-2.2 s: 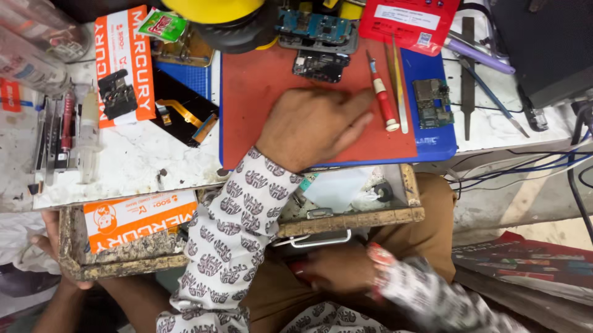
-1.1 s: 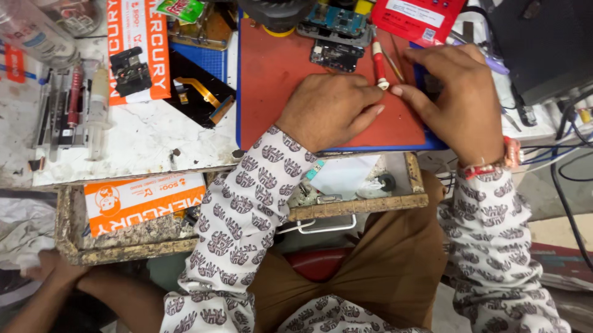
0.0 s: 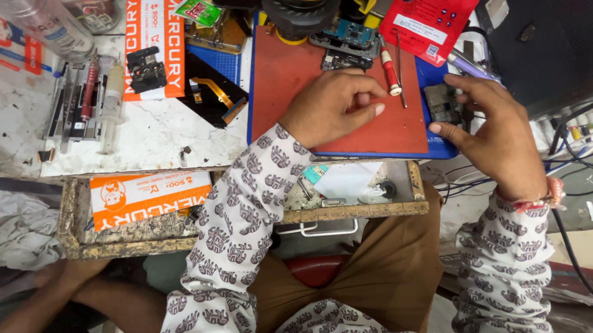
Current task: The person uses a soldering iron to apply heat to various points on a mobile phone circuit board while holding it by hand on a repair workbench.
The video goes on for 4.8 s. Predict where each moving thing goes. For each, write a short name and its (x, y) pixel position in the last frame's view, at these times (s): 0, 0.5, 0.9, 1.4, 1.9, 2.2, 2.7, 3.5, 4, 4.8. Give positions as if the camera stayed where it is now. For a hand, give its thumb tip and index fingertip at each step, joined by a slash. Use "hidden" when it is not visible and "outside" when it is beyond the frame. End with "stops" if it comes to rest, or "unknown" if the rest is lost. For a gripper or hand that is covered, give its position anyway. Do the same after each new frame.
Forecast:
green phone circuit board: (445, 105) (391, 93) (361, 40) (362, 50) (361, 58) (360, 60) (358, 66) (359, 67) (365, 64) (359, 68)
left hand: (380, 110)/(380, 100) (381, 99)/(388, 68) (334, 44)/(341, 16) (336, 50)/(346, 26) (334, 55)/(343, 34) (334, 55)/(341, 39) (335, 57)/(344, 46) (333, 57)/(342, 47) (337, 55)/(351, 34) (334, 64)/(339, 43)
right hand: (428, 129)/(444, 76) (415, 104)/(426, 74) (422, 78)/(430, 56) (447, 75)/(427, 68) (458, 68)/(450, 64) (449, 81)/(437, 69) (446, 81)/(434, 70) (446, 81)/(435, 72) (443, 82)/(437, 76) outside

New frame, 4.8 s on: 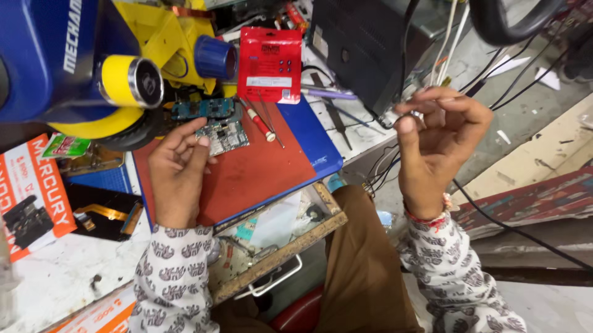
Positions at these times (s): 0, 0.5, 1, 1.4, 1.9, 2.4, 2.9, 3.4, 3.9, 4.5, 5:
green phone circuit board: (223, 137) (231, 136) (228, 141) (229, 139) (225, 141) (223, 147) (222, 162) stops
left hand: (207, 140)/(205, 121) (213, 139)/(210, 120) (210, 144)/(207, 126) (208, 143)/(206, 125) (206, 143)/(206, 124) (202, 146)/(202, 130) (211, 141)/(213, 154) (206, 133)/(208, 146) (191, 142)/(191, 146) (198, 131)/(197, 132) (196, 130)/(199, 136)
right hand: (410, 123)/(432, 113) (378, 187)/(377, 185) (377, 145)/(366, 159) (379, 148)/(361, 141) (370, 150)/(358, 150) (374, 184)/(364, 198) (351, 208)/(347, 204) (334, 252)/(334, 246) (381, 213)/(379, 208) (346, 191)/(367, 164) (352, 184)/(374, 157)

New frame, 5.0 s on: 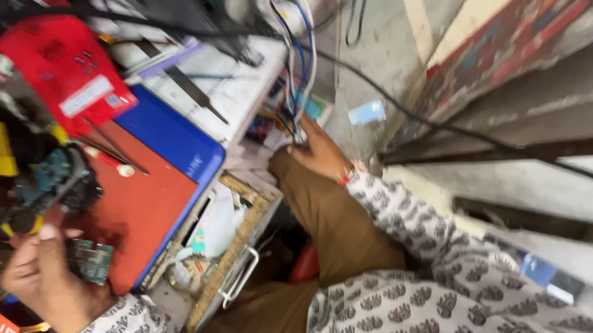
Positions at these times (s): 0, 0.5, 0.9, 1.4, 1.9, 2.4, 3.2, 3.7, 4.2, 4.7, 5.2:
purple soldering iron: (330, 14) (330, 14) (330, 14) hidden hidden hidden hidden outside outside outside (370, 21)
left hand: (60, 239)/(76, 235) (75, 205)/(94, 209) (75, 218)/(93, 221) (75, 228)/(92, 234) (63, 222)/(84, 230) (62, 226)/(82, 234) (68, 227)/(84, 233) (64, 225)/(76, 228) (63, 221)/(77, 223) (60, 222)/(74, 224) (66, 220)/(84, 223)
right hand: (291, 151)/(298, 109) (304, 149)/(314, 112) (315, 102)/(314, 82) (264, 12)/(281, 14) (307, 57)/(299, 59) (302, 69)/(301, 60) (329, 72)/(340, 61) outside outside (351, 5)/outside (382, 52)/(386, 51)

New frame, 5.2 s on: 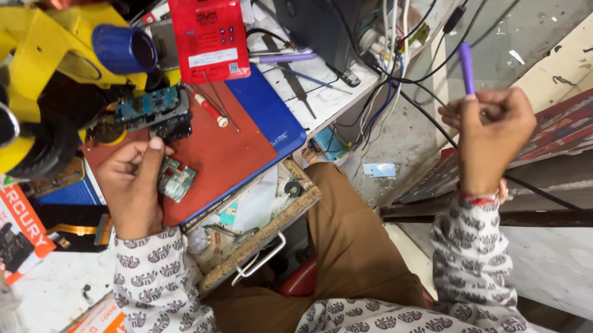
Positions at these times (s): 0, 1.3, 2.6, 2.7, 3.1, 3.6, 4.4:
purple soldering iron: (468, 72) (478, 27) (320, 156) (314, 142) (306, 139) (317, 122) (278, 130)
left hand: (157, 142)/(166, 151) (159, 145)/(169, 153) (178, 135)/(181, 151) (177, 135)/(181, 152) (182, 142)/(187, 147) (190, 143)/(188, 138) (192, 145)/(182, 144)
right hand: (473, 98)/(477, 98) (458, 25)/(448, 32) (343, 159)/(345, 140) (334, 146)/(338, 124) (314, 125)/(309, 114) (329, 102)/(333, 111) (269, 137)/(265, 129)

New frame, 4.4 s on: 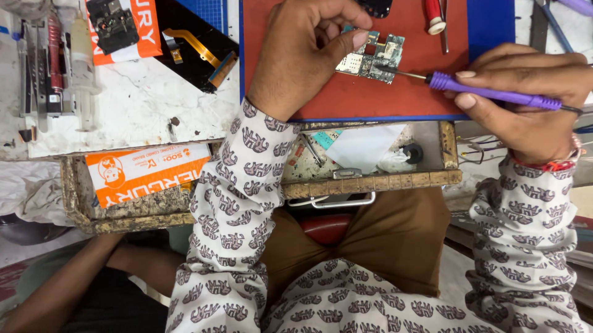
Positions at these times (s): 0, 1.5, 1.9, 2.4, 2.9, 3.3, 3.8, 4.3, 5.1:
green phone circuit board: (372, 56) (366, 62) stops
left hand: (368, 34)/(362, 24) (355, 35)/(332, 52) (356, 36)/(337, 47) stops

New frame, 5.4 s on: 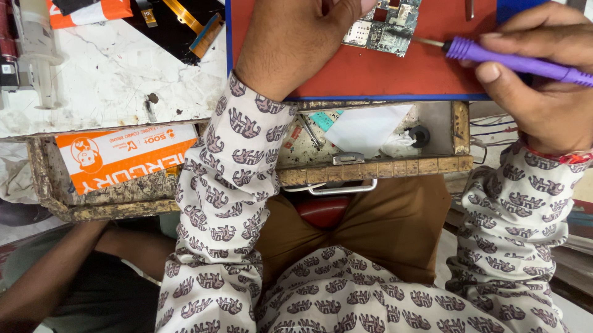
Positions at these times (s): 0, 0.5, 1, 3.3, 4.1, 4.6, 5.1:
right hand: (491, 70)/(494, 56) (491, 73)/(493, 55) (493, 70)/(496, 54) (482, 78)/(484, 56) (480, 76)/(485, 56) (486, 76)/(488, 55) (487, 76)/(488, 56)

